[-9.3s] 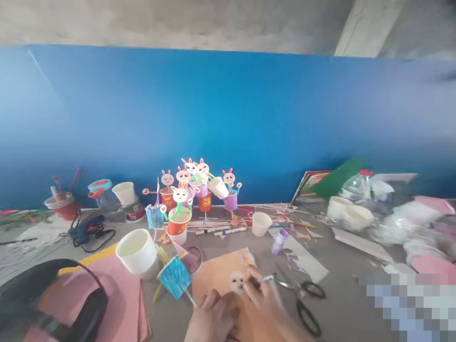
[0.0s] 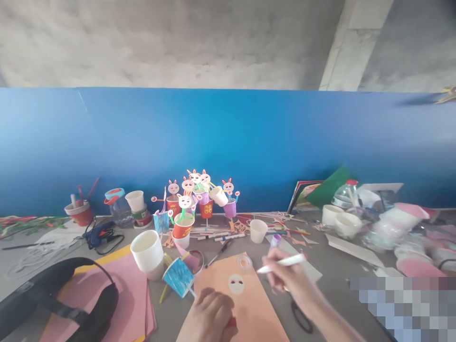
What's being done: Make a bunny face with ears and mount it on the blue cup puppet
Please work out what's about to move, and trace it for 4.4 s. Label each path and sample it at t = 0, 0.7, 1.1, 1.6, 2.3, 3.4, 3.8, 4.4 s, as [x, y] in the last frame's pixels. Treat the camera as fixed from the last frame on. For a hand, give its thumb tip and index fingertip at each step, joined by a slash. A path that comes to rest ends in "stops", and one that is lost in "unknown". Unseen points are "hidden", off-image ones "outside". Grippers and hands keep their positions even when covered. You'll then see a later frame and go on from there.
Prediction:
white marker with red end: [283, 263] [256, 284] stops
right hand: [269, 256]/[276, 269] [243, 283]/[249, 291] [243, 284]/[249, 293] stops

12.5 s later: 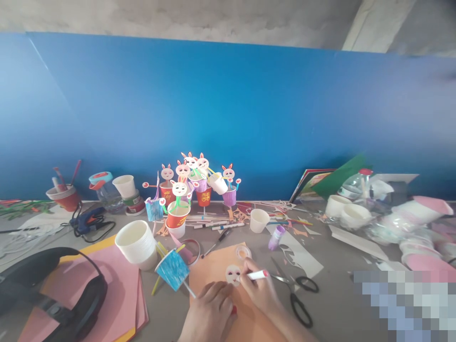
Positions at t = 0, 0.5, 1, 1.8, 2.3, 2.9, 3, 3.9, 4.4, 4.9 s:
red marker cap: [234, 310] [233, 309] [234, 310] [234, 310] [233, 308] [231, 309] [230, 309] [229, 305] [228, 302] [226, 292]
right hand: [244, 274]/[247, 282] [244, 274]/[246, 281] [244, 273]/[246, 280] [243, 273]/[247, 281] [246, 267]/[249, 274] [242, 264]/[245, 270] [241, 264]/[246, 272] [244, 266]/[247, 271] [244, 266]/[247, 269] [242, 268]/[246, 273]

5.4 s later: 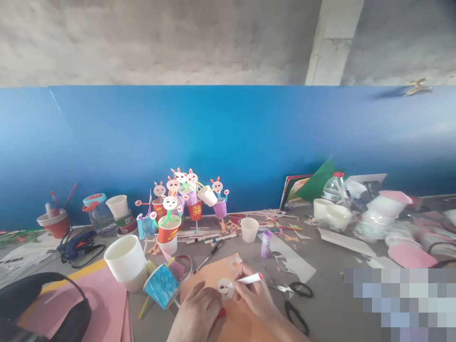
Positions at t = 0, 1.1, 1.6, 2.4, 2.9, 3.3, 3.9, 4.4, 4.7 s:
white marker with red end: [248, 279] [246, 287] stops
red marker cap: [222, 313] [228, 323] stops
left hand: [218, 310]/[224, 311] [228, 318]/[227, 320] stops

